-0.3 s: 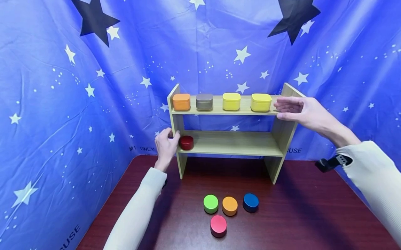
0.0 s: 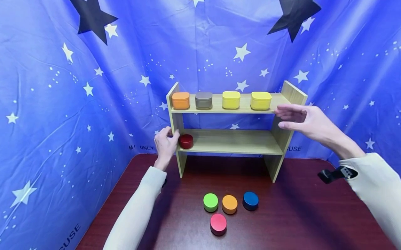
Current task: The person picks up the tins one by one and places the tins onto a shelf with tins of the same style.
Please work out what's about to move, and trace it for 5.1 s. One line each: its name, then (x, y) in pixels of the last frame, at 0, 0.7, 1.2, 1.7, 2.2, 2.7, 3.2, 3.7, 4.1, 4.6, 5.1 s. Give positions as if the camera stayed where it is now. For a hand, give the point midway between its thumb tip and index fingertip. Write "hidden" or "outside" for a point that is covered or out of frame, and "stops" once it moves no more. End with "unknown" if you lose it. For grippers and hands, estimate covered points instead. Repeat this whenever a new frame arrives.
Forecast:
blue round tin: (251, 201) (251, 201) (251, 201) (251, 201) (251, 201) (251, 201) (251, 200) (250, 200) (250, 198) (245, 188) (236, 175)
right hand: (282, 116) (272, 150) (264, 166) (258, 180) (257, 190) (255, 197) (254, 200) (254, 202) (253, 199) (248, 189) (239, 175)

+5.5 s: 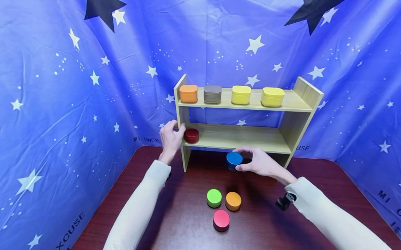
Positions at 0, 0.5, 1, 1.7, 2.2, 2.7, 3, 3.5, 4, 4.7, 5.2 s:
blue round tin: (234, 161) (224, 149) (214, 141) (210, 138) stops
right hand: (238, 162) (227, 149) (218, 141) (213, 138) (212, 137) (218, 137) (221, 138) (223, 144) (227, 151) (233, 174) (234, 185)

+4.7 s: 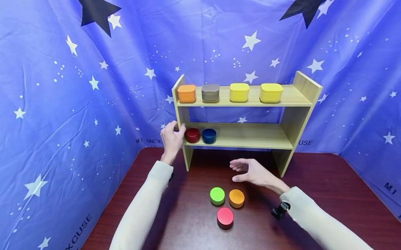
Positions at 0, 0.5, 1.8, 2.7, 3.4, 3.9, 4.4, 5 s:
orange round tin: (237, 199) (237, 199) (236, 198) (236, 194) (233, 186) (231, 178) (230, 170) (229, 157)
right hand: (235, 173) (236, 183) (238, 200) (238, 196) (234, 188) (232, 179) (231, 171) (231, 158)

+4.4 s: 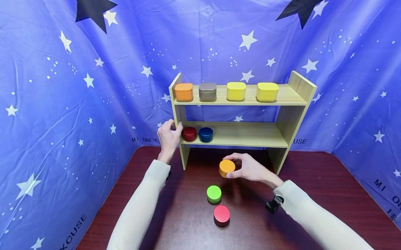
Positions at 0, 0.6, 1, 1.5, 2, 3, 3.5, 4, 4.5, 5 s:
orange round tin: (227, 169) (226, 156) (223, 150) (223, 140) (223, 137) stops
right hand: (228, 169) (227, 156) (224, 150) (225, 140) (224, 136) (226, 134) (232, 136) (235, 140) (232, 148) (228, 157)

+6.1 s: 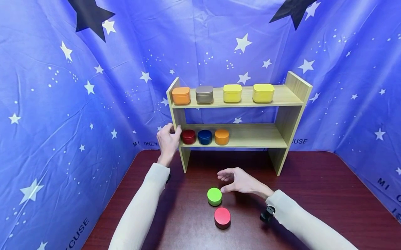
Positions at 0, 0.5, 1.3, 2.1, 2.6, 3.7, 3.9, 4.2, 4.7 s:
green round tin: (214, 197) (214, 197) (214, 197) (214, 197) (216, 192) (228, 170) (231, 164) (234, 156) (237, 146)
right hand: (222, 184) (220, 192) (217, 198) (216, 199) (219, 194) (231, 171) (234, 165) (237, 156) (240, 145)

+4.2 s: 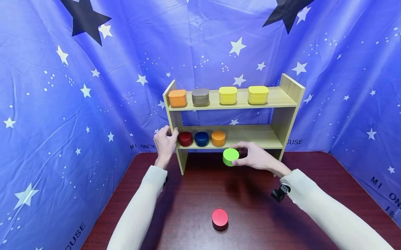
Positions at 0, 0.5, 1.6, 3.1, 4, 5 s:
green round tin: (231, 157) (233, 147) (236, 140) stops
right hand: (233, 157) (237, 147) (239, 138) (248, 146) (238, 171) (227, 196)

